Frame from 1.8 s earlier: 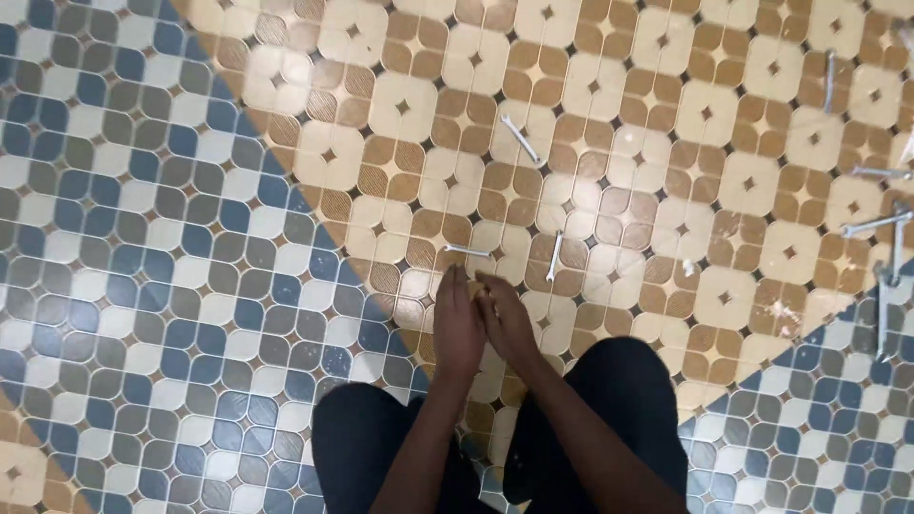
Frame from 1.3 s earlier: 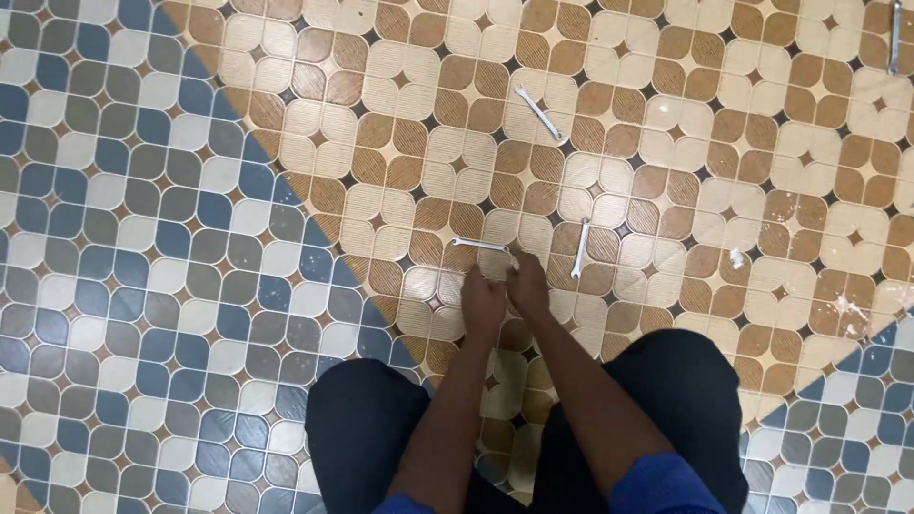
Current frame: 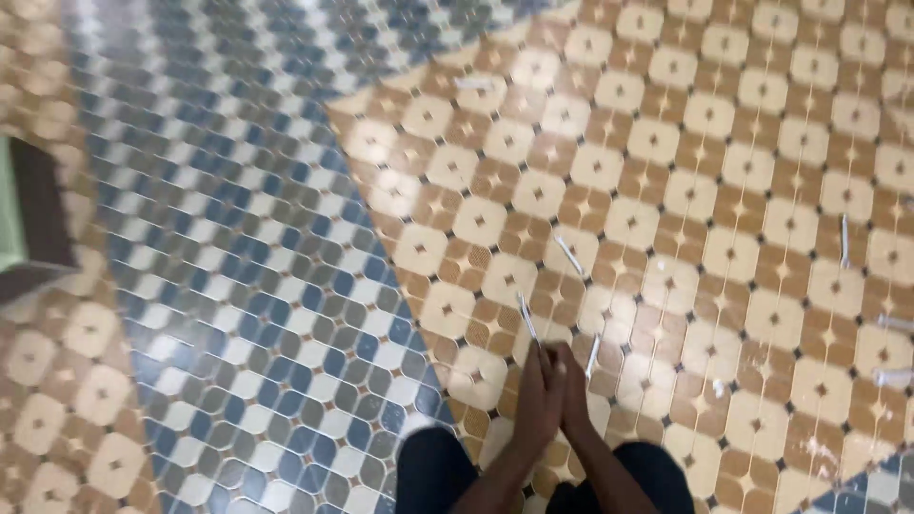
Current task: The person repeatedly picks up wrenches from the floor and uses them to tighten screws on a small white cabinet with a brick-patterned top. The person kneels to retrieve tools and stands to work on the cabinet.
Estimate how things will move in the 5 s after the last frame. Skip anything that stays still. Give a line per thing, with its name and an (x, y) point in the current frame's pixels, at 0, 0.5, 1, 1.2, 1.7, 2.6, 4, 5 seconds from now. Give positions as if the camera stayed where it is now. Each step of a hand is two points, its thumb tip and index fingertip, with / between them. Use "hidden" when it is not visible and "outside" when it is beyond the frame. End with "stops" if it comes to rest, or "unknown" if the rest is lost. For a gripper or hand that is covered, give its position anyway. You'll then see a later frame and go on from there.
small silver open-ended wrench: (530, 323) (497, 366) outside outside outside hidden hidden hidden
left hand: (561, 367)/(543, 346) (607, 489)/(516, 410) outside unknown
right hand: (544, 359)/(542, 355) (606, 469)/(569, 434) outside outside outside unknown

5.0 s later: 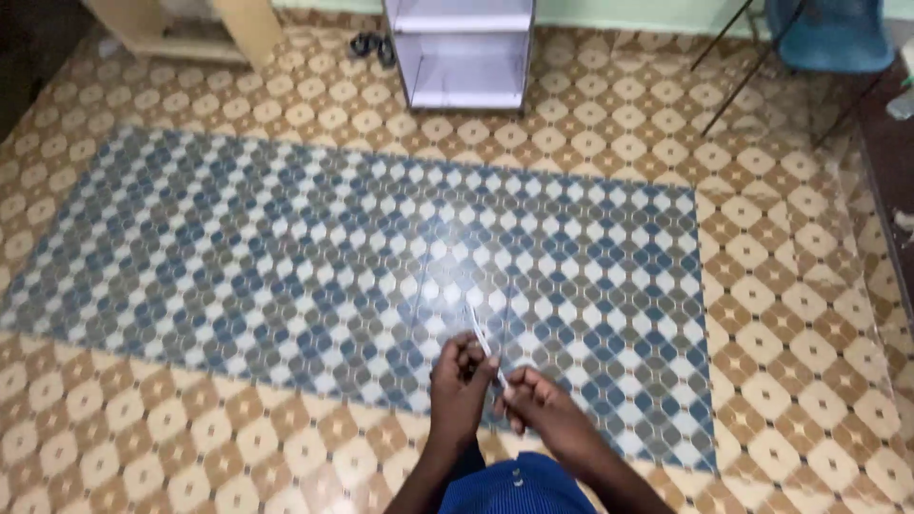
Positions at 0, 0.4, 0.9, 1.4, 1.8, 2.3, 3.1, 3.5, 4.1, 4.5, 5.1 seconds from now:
small silver open-ended wrench: (486, 346) (461, 198) (449, 82) (437, 44) outside outside outside stops
left hand: (491, 361)/(479, 338) (464, 206)/(460, 195) (444, 68)/(441, 61) (427, 37)/(427, 31) outside outside outside outside outside stops
right hand: (512, 392)/(504, 391) (472, 233)/(471, 238) (461, 113)/(463, 120) (452, 66)/(456, 70) (454, 3)/(455, 7) outside outside outside outside outside outside

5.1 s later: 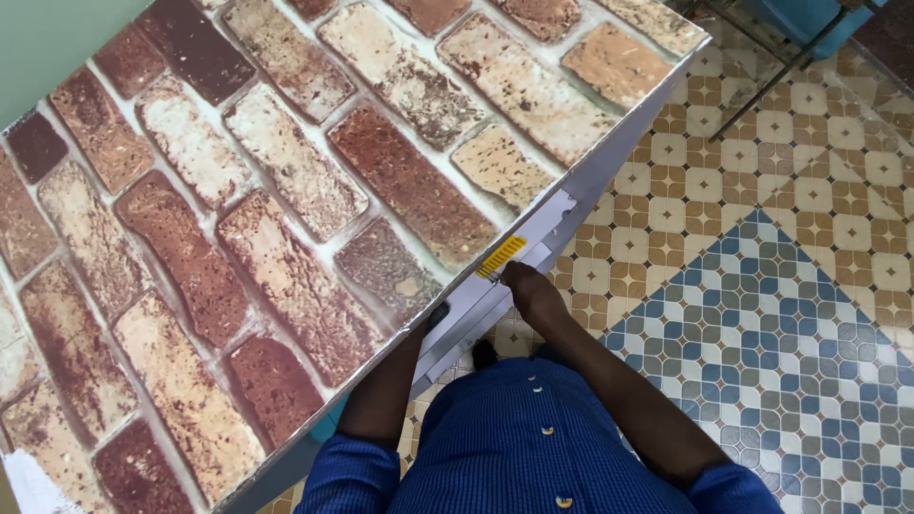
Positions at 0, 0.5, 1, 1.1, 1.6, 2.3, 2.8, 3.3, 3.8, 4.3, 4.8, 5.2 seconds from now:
left hand: (431, 236)/(426, 227) (431, 235)/(426, 225) (430, 238)/(427, 228) (431, 241)/(428, 231) (486, 293)/(482, 277) (767, 449)/(784, 441) outside outside outside outside outside outside
right hand: (514, 284)/(507, 277) (510, 285)/(502, 277) (511, 280)/(509, 277) (513, 280)/(513, 276) (549, 323)/(548, 317) (798, 480)/(800, 464) outside outside outside outside outside outside

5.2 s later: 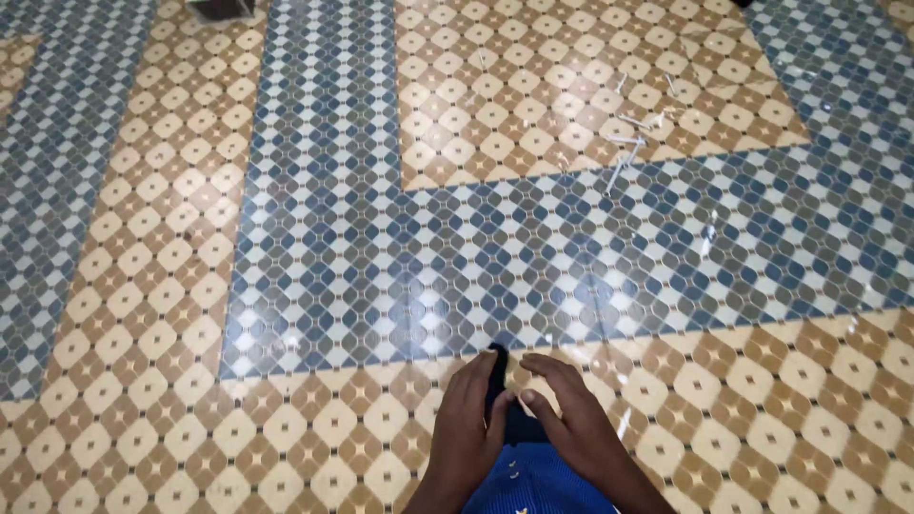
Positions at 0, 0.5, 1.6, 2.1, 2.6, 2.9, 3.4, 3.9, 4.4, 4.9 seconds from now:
left hand: (504, 392)/(491, 351) (449, 177)/(436, 141) outside outside outside outside (456, 72)/(460, 66) (466, 100)/(470, 100) (473, 110)/(475, 113) (472, 105)/(473, 112)
right hand: (530, 396)/(527, 366) (450, 167)/(446, 149) outside outside outside outside (457, 74)/(461, 76) (472, 112)/(478, 111) (472, 118)/(479, 120) (467, 114)/(468, 118)

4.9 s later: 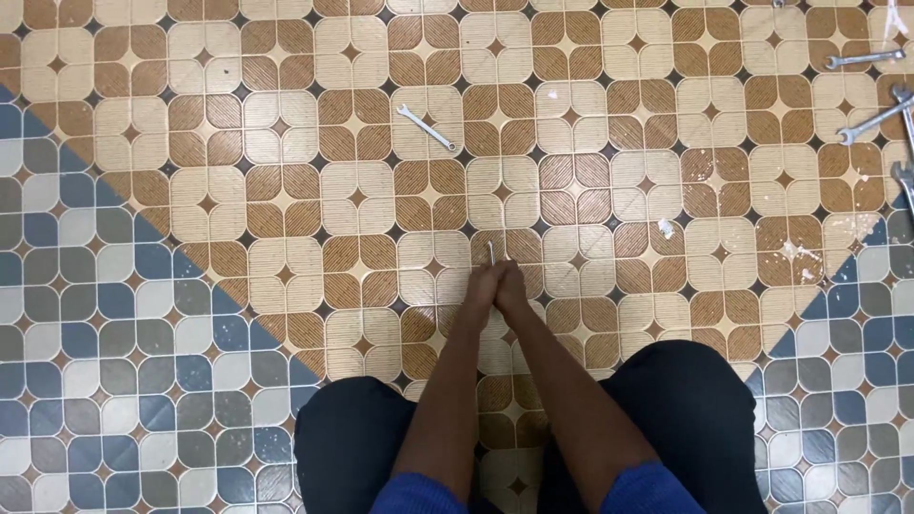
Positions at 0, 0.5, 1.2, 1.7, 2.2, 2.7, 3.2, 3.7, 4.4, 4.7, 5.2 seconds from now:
small silver open-ended wrench: (491, 260) (469, 201) hidden hidden hidden hidden hidden hidden hidden hidden hidden
left hand: (501, 263)/(503, 267) (484, 216)/(475, 207) unknown
right hand: (485, 273)/(488, 273) (481, 222)/(478, 212) unknown

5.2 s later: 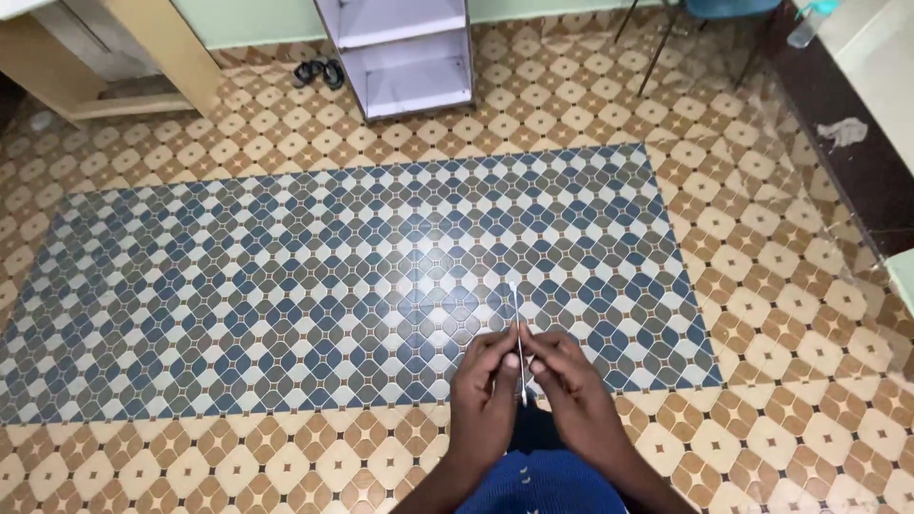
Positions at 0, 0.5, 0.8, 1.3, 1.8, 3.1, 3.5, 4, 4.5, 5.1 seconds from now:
small silver open-ended wrench: (520, 343) (443, 111) (398, 41) outside outside outside outside outside outside outside
left hand: (514, 358)/(521, 329) (444, 123)/(444, 105) (399, 55)/(398, 38) outside outside outside outside outside outside outside
right hand: (532, 368)/(517, 330) (452, 129)/(442, 109) (407, 66)/(400, 51) outside outside outside outside outside outside outside

